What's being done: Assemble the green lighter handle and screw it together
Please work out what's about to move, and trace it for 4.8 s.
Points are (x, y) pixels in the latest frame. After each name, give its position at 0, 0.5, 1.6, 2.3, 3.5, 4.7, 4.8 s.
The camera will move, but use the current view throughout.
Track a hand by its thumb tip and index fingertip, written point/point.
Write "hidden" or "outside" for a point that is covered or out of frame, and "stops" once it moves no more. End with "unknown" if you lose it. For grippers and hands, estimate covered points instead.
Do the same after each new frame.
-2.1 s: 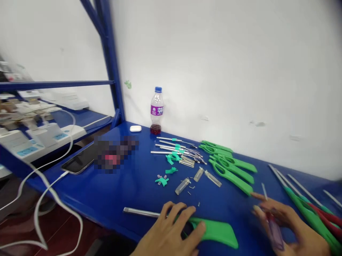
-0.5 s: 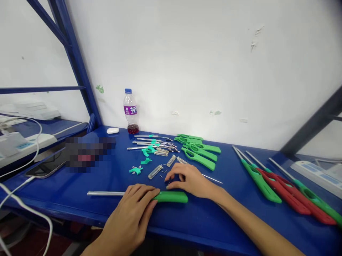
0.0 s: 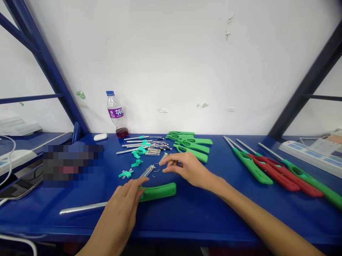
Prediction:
green long-neck lighter: (143, 195) (153, 200) (166, 198) (166, 197) (163, 198) stops
tiny metal screw: (162, 171) (182, 182) (185, 186) (186, 187) hidden hidden hidden
left hand: (140, 187)/(147, 180) (159, 204)/(165, 191) (175, 201)/(186, 191) (176, 200)/(186, 190) (176, 201)/(185, 191) (176, 201)/(184, 192) (177, 201)/(183, 195)
right hand: (164, 167)/(161, 167) (186, 182)/(183, 185) (188, 183)/(187, 188) (193, 184)/(187, 191) (190, 186)/(186, 189) stops

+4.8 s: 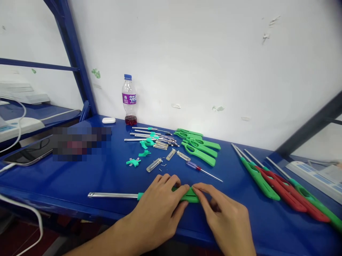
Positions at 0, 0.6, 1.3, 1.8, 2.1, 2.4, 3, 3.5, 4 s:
green long-neck lighter: (168, 194) (170, 195) (169, 196) (169, 195) (163, 190) (157, 188) stops
small screwdriver with purple and red handle: (202, 170) (202, 170) (202, 170) (202, 170) (202, 170) (201, 169) (200, 156) (200, 165) (198, 166)
left hand: (184, 200)/(190, 194) (184, 201)/(192, 196) (184, 201)/(190, 195) (180, 201)/(190, 195) (173, 194)/(183, 193) (165, 192)/(175, 188) (161, 201)/(182, 195) (164, 197)/(179, 196) (168, 198)/(180, 195)
right hand: (201, 189)/(195, 188) (199, 191)/(195, 190) (197, 199)/(193, 190) (198, 198)/(192, 191) (203, 190)/(194, 187) (195, 168)/(195, 164) (196, 159)/(196, 144) (196, 158)/(202, 147) (194, 160)/(200, 151)

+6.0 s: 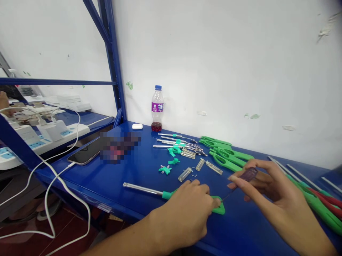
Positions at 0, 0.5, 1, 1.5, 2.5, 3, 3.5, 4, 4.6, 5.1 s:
small screwdriver with purple and red handle: (236, 186) (237, 182) (257, 182) (241, 185) (246, 185) (242, 185) (242, 184) (244, 186) (240, 184) (240, 184)
left hand: (209, 211)/(219, 210) (209, 211)/(219, 209) (211, 210)/(219, 209) (209, 207)/(223, 206) (210, 206)/(224, 206) (211, 207)/(223, 205) stops
right hand: (235, 181)/(242, 169) (223, 177)/(238, 169) (254, 172)/(259, 159) (240, 175)/(247, 170) (243, 174)/(240, 162) (242, 176)/(232, 165) (247, 176)/(237, 158) (254, 180)/(239, 167) (246, 176)/(238, 166) (243, 180)/(238, 172)

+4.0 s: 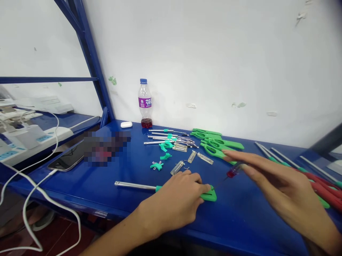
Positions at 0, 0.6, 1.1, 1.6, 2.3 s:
right hand: (240, 167)/(226, 157) (232, 164)/(225, 156) (230, 168)/(225, 161) (231, 166)/(221, 154) (234, 166)/(222, 159)

